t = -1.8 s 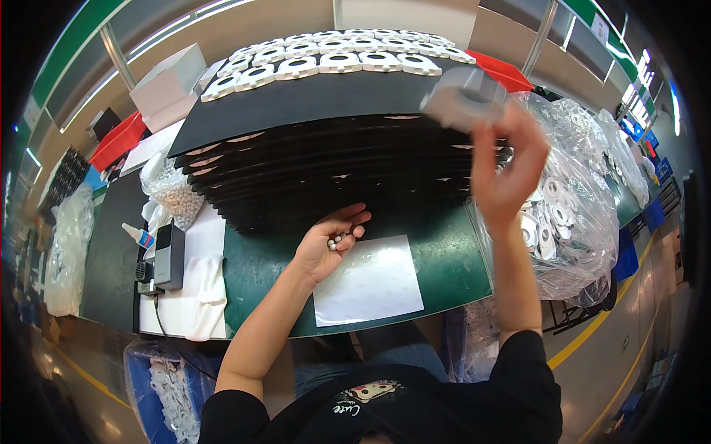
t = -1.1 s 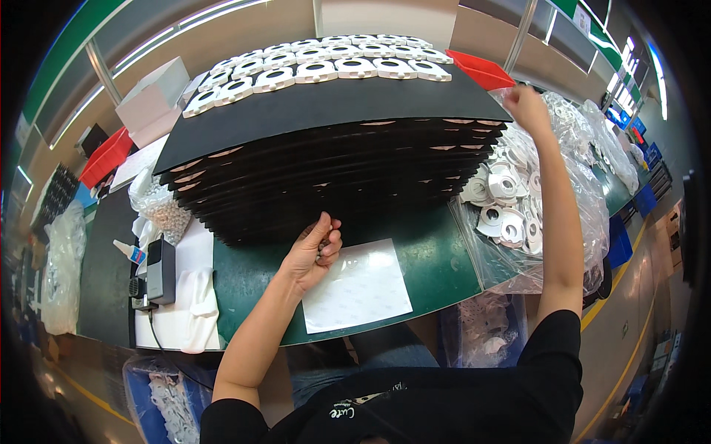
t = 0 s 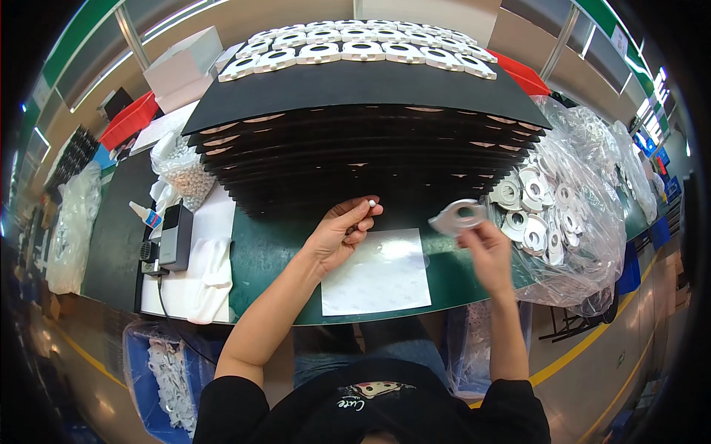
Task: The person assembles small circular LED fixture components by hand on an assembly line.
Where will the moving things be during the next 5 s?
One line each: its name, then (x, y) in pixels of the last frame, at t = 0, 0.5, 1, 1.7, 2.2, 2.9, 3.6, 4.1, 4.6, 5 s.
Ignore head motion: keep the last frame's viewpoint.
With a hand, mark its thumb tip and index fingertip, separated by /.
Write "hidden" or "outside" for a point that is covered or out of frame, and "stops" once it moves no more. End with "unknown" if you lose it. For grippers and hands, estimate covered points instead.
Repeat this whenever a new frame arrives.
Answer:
white plastic ring plate: (459, 218) (380, 236) (413, 196) (407, 190) (526, 64) (505, 74) stops
handful of small white buttons: (358, 220) (358, 215) (369, 216) (372, 218) (349, 231) (346, 234) (345, 227) (348, 232) (346, 227) (347, 226)
left hand: (367, 203)/(375, 200) (364, 199)/(366, 194) (371, 207)/(379, 199) (377, 212)/(381, 214) (358, 196)/(374, 205) (357, 201)/(371, 208) (351, 197)/(368, 204) (359, 212)/(373, 205) (357, 196)/(367, 200) (362, 198)/(372, 191)
right hand: (464, 231)/(460, 227) (394, 247)/(396, 241) (416, 212)/(409, 213) (405, 210)/(403, 204) (538, 67)/(536, 65) (503, 48)/(499, 54) (470, 33)/(472, 41) (479, 20)/(477, 22) (526, 181)/(525, 166) (518, 200)/(523, 191)

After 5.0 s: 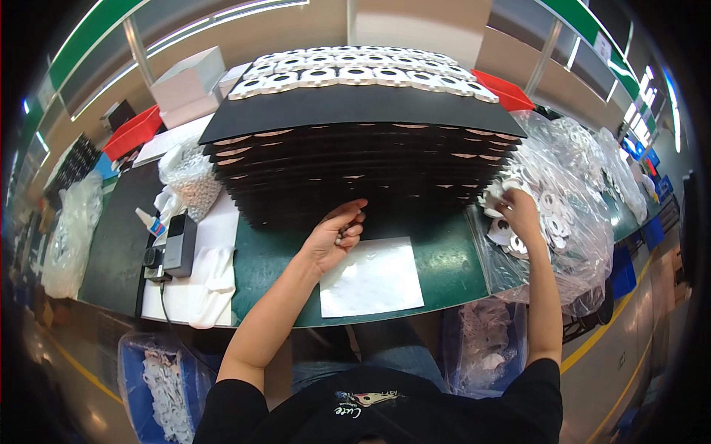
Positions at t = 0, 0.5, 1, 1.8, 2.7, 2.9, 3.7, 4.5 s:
white plastic ring plate: (497, 200) (454, 243) (383, 232) (394, 194) (295, 105) (259, 88) (235, 114) (230, 115)
handful of small white buttons: (341, 235) (352, 217) (340, 229) (359, 220) (345, 234) (348, 234) (353, 235) (367, 218)
right hand: (501, 208)/(505, 199) (462, 246)/(463, 244) (391, 242)/(390, 238) (400, 202)/(396, 199) (321, 121)/(333, 75) (276, 91)/(286, 65) (243, 100)/(260, 104) (502, 200)/(501, 183)

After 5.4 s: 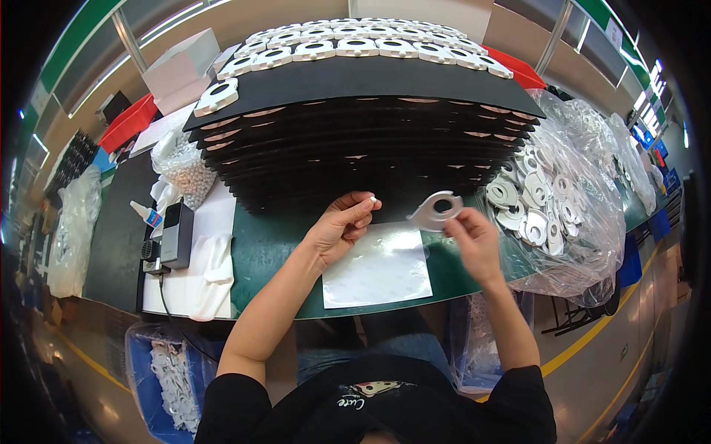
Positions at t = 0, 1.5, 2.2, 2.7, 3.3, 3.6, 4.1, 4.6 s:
white plastic ring plate: (437, 211) (393, 180) (274, 79) (262, 82) stops
white plastic ring plate: hidden hidden hidden hidden (503, 196) (476, 199) (380, 226) (413, 188)
handful of small white buttons: (370, 202) (368, 206) (353, 224) (346, 227) (370, 199) (369, 200) (354, 205) (367, 194)
left hand: (368, 200)/(371, 197) (371, 204)/(372, 203) (366, 214)/(375, 194) (358, 192)/(369, 201) (367, 201)/(370, 192) (367, 198)/(374, 196) (357, 191)/(363, 184) (364, 194)/(370, 188)
right hand: (448, 222)/(446, 217) (404, 193)/(402, 195) (282, 60)/(291, 60) (456, 129)/(462, 120) (514, 207)/(507, 182) (492, 209)/(491, 206) (398, 234)/(397, 227) (417, 202)/(415, 200)

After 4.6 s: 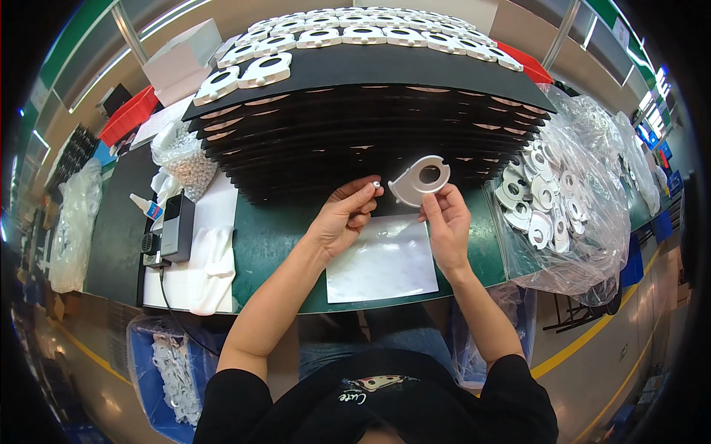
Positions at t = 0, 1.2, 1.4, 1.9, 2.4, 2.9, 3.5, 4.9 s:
white plastic ring plate: (420, 181) (341, 45) (327, 60) (321, 63) stops
white plastic ring plate: hidden hidden hidden hidden hidden (453, 199) (381, 225) (412, 86)
handful of small white buttons: (373, 186) (352, 215) (353, 215) (356, 210) (363, 195) (374, 185) (367, 180) (348, 218)
left hand: (370, 186)/(376, 179) (363, 184)/(378, 181) (365, 188)/(377, 184) (359, 175)/(377, 186) (364, 183)/(371, 183) (370, 186)/(379, 177) (360, 179)/(367, 171) (363, 187)/(373, 180)
right hand: (425, 195)/(422, 193) (366, 35)/(374, 15) (334, 45)/(345, 50) (579, 106)/(580, 97) (500, 188)/(518, 195) (471, 209)/(467, 207) (401, 231)/(403, 223) (441, 107)/(445, 83)

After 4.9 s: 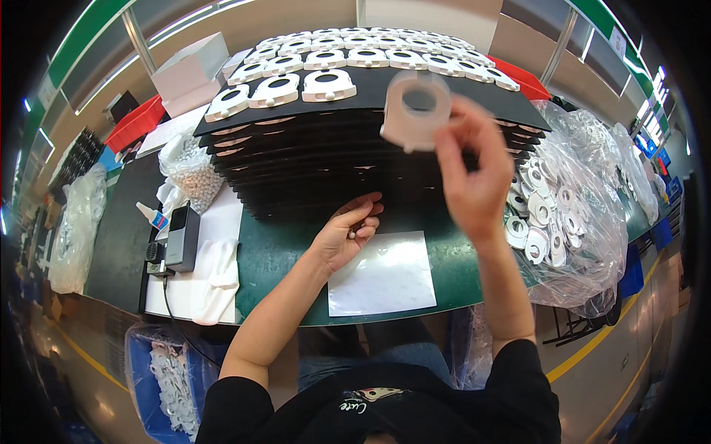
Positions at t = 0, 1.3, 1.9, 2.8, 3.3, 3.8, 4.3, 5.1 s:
white plastic ring plate: (417, 111) (384, 84) stops
white plastic ring plate: hidden (513, 231) (409, 228) (423, 196) (404, 189) (469, 105) (433, 88) (433, 88)
handful of small white buttons: (352, 234) (361, 232) (374, 201) (380, 204) (381, 212) (353, 229) (366, 226) (378, 205)
right hand: (443, 130)/(448, 108) (509, 233)/(517, 236) (424, 239)/(419, 238) (430, 209)/(428, 207) (415, 202)/(413, 201) (490, 123)/(496, 111) (480, 73)/(476, 72) (541, 212)/(547, 198)

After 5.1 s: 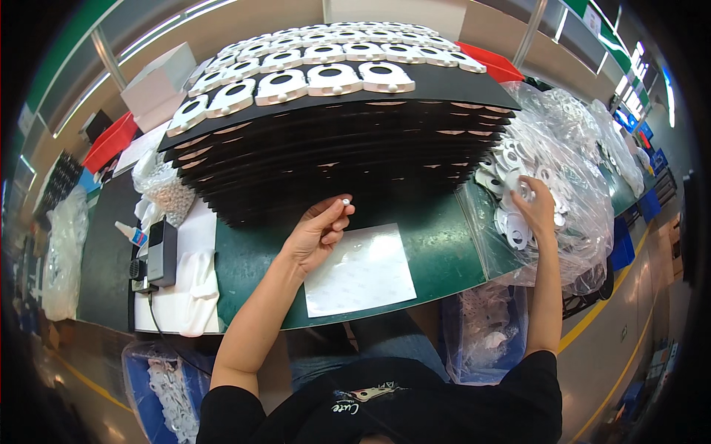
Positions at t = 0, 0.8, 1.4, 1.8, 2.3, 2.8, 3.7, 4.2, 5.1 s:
white plastic ring plate: (518, 185) (398, 227) (361, 235) (360, 235) (378, 183) (375, 187) (426, 78) stops
white plastic ring plate: hidden hidden hidden hidden hidden hidden (519, 231) (516, 231) (395, 223)
handful of small white buttons: (345, 202) (339, 195) (335, 194) (339, 195) (351, 205) (351, 209) (338, 204) (330, 202) (337, 196)
left hand: (340, 203)/(345, 199) (333, 199)/(337, 191) (331, 196)/(335, 192) (333, 198)/(338, 189) (344, 205)/(354, 200) (349, 209)/(355, 208) (335, 206)/(341, 196) (321, 193)/(336, 198) (327, 192)/(337, 198)
right hand: (518, 192)/(523, 178) (395, 235)/(396, 229) (375, 242)/(378, 236) (373, 238)/(377, 234) (386, 191)/(379, 189) (381, 198)/(378, 198) (505, 68)/(499, 61) (510, 236)/(529, 227) (406, 231)/(404, 222)

